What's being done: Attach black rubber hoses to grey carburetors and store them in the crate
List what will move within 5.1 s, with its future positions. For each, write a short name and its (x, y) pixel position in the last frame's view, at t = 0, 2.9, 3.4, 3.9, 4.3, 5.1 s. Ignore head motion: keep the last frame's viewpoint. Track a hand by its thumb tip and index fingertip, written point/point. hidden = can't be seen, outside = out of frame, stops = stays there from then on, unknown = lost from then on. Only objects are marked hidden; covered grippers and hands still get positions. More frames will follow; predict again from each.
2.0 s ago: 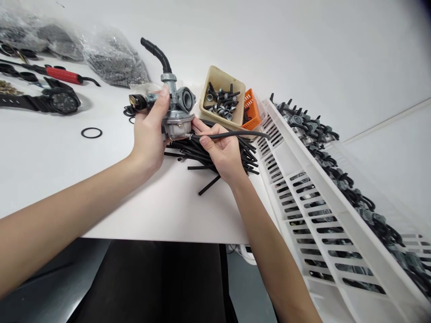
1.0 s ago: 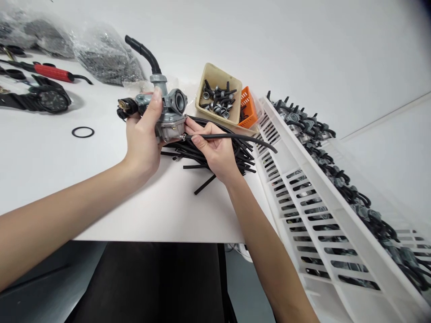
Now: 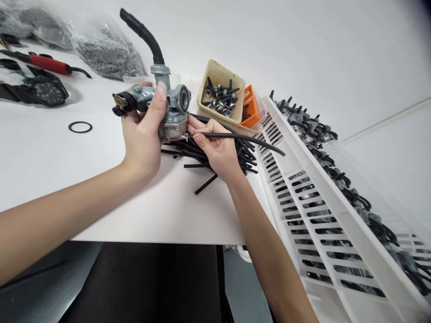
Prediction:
grey carburetor with black curved top: (167, 106) hidden (157, 99) (169, 108) (177, 116) (187, 122)
black rubber hose: (236, 136) (247, 163) (245, 176) (227, 144) (250, 157) (243, 118)
right hand: (193, 132)/(203, 140) (191, 119)/(199, 155) (190, 124)/(196, 159) (197, 127)/(204, 159) (203, 161)/(205, 144) (211, 139)/(216, 144)

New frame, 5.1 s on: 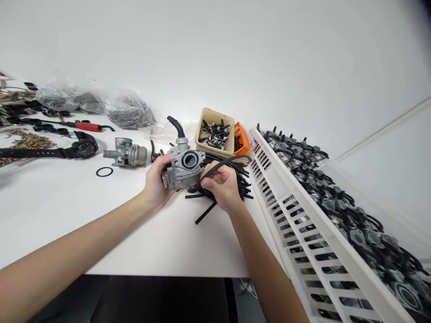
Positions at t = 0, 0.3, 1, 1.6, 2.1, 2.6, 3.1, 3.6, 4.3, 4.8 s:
black rubber hose: (222, 162) (221, 161) (209, 159) (208, 158) (203, 157) (200, 157) (199, 155) (197, 151) (177, 139) (174, 143)
left hand: (177, 154)/(186, 152) (178, 155)/(184, 152) (180, 153)/(185, 153) (180, 152)/(185, 150) (179, 152)/(181, 151) (177, 151)/(182, 149) (178, 150)/(185, 149) (178, 149)/(189, 151) (167, 135)/(198, 148) (162, 136)/(197, 149)
right hand: (199, 181)/(206, 181) (197, 181)/(205, 179) (194, 181)/(209, 180) (193, 178)/(214, 166) (195, 175)/(207, 159) (196, 176)/(203, 155) (194, 176)/(202, 153) (192, 179)/(201, 153) (192, 194)/(202, 145) (193, 199)/(201, 144)

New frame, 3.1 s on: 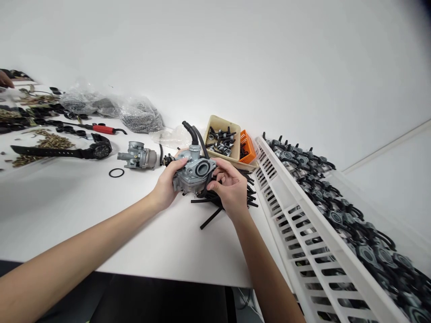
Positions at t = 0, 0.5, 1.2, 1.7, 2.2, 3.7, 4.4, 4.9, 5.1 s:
grey carburetor with black curved top: (193, 171) (194, 173) (195, 176) (197, 178) (197, 181) (201, 180) (204, 179) stops
black rubber hose: (208, 161) (206, 157) (189, 146) (186, 150) (182, 151) (180, 176) (187, 186) stops
left hand: (189, 156)/(195, 156) (189, 155)/(198, 157) (179, 141)/(207, 154) (174, 142)/(206, 155) (177, 152)/(199, 156) (193, 157)/(208, 157) (197, 164)/(213, 156) (198, 164)/(214, 162) (198, 165)/(215, 164)
right hand: (202, 182)/(211, 160) (201, 184)/(210, 159) (201, 199)/(211, 152) (202, 204)/(210, 151) (204, 207)/(209, 151) (212, 201)/(213, 150) (215, 200)/(216, 148) (217, 197)/(217, 147) (218, 194)/(217, 147)

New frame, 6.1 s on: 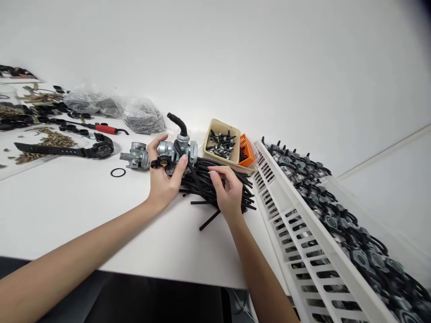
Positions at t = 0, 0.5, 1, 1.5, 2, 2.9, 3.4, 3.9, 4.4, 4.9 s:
grey carburetor with black curved top: (177, 155) (183, 158) (184, 159) (185, 159) (185, 160) (185, 161) (194, 167) (194, 168) (206, 192) (206, 199)
black rubber hose: (191, 168) (193, 168) (197, 170) (197, 171) (197, 171) (196, 170) (199, 172) (201, 187) (203, 204) (200, 211)
left hand: (187, 158)/(171, 136) (191, 161)/(173, 138) (191, 162)/(177, 142) (191, 163)/(177, 142) (191, 162)/(178, 142) (191, 161)/(181, 144) (197, 163)/(191, 151) (194, 161)/(193, 155) (205, 172)/(215, 177) (206, 175)/(214, 185)
right hand: (213, 172)/(208, 169) (201, 178)/(195, 173) (212, 176)/(202, 175) (209, 179)/(200, 179) (210, 177)/(201, 179) (204, 177)/(204, 171) (202, 175)/(210, 158) (203, 174)/(213, 160) (233, 163)/(219, 156) (229, 172)/(223, 165)

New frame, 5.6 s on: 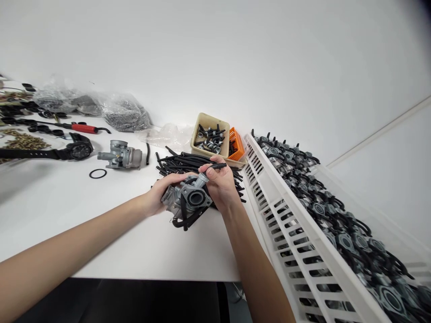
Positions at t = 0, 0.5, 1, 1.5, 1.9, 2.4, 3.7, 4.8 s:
grey carburetor with black curved top: (190, 196) (191, 197) (188, 195) (189, 196) (183, 179) (177, 167) hidden (312, 164)
black rubber hose: (184, 208) (185, 209) (183, 208) (183, 209) (182, 192) (182, 174) hidden hidden
left hand: (189, 175)/(201, 179) (190, 176)/(201, 182) (187, 176)/(191, 182) (186, 176)/(194, 181) (178, 162)/(190, 162) (169, 154)/(173, 147) (190, 185)/(191, 164) (190, 184)/(191, 173)
right hand: (206, 169)/(211, 160) (206, 170)/(210, 160) (213, 169)/(208, 155) (212, 168)/(210, 156) (230, 156)/(221, 150) (171, 190)/(194, 151) unknown

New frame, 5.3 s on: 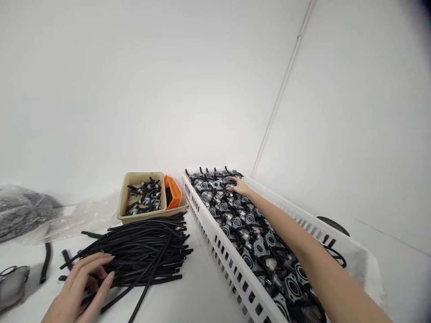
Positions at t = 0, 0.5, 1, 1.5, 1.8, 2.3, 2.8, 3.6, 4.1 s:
grey carburetor without top cap: (11, 287) (11, 287) (11, 287) (11, 287) (11, 287) (11, 287) (11, 287) outside outside
right hand: (227, 187)/(227, 177) (229, 187)/(235, 175) (264, 195)/(260, 179) unknown

